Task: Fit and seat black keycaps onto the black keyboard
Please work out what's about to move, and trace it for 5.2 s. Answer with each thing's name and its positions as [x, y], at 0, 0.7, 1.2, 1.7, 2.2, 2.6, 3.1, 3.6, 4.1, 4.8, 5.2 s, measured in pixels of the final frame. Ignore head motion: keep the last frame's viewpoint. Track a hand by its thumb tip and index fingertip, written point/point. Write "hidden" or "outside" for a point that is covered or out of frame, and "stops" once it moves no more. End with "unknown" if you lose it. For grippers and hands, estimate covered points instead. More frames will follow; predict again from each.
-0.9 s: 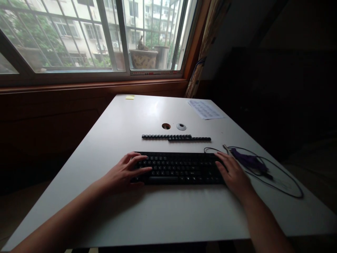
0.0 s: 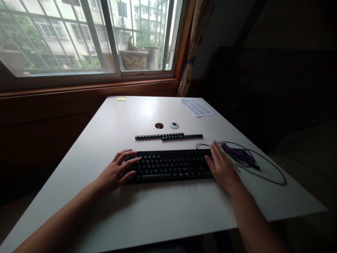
black keycap: [163, 138] [163, 138] [164, 138] [162, 142] [162, 144] [163, 151] [163, 154] [162, 154] hidden hidden hidden
left hand: [133, 170]/[142, 159] [132, 162]/[134, 152] stops
right hand: [207, 158]/[210, 145] [202, 160]/[205, 147] [171, 142]/[167, 138] [167, 142]/[163, 141] [163, 145]/[162, 144] [165, 151]/[165, 151] [164, 156]/[164, 156] [164, 157]/[163, 156] [164, 152]/[162, 150] [162, 155]/[162, 153] [164, 154]/[162, 153]

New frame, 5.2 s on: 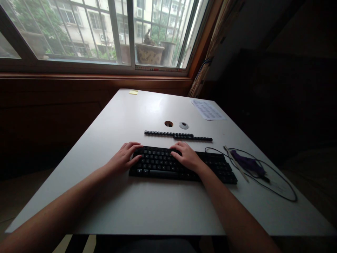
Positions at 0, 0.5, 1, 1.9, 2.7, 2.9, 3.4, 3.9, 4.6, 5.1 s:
black keycap: [175, 136] [175, 136] [175, 136] [175, 137] [175, 139] [176, 140] [176, 143] [178, 147] [176, 152] [174, 153]
right hand: [172, 152]/[170, 150] [172, 152]/[170, 148] [172, 153]/[170, 146] [180, 146]/[175, 137] [177, 147]/[175, 136] [178, 146]/[174, 136] [179, 146]/[174, 142] [179, 146]/[176, 146] [177, 153]/[177, 154] [175, 154]/[176, 155]

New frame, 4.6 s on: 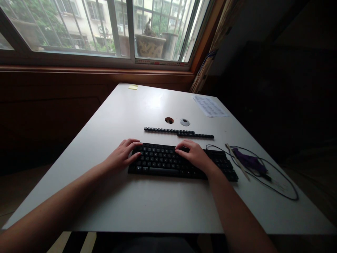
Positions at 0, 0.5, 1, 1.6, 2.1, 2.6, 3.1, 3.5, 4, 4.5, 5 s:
right hand: [178, 150]/[177, 151] [175, 151]/[176, 153] [176, 151]/[177, 153] [175, 151]/[175, 153] [175, 149]/[174, 148] [177, 151]/[172, 145] [177, 151]/[172, 147] [177, 151]/[174, 155] [179, 151]/[177, 150] [179, 152]/[176, 154] [176, 152]/[172, 145]

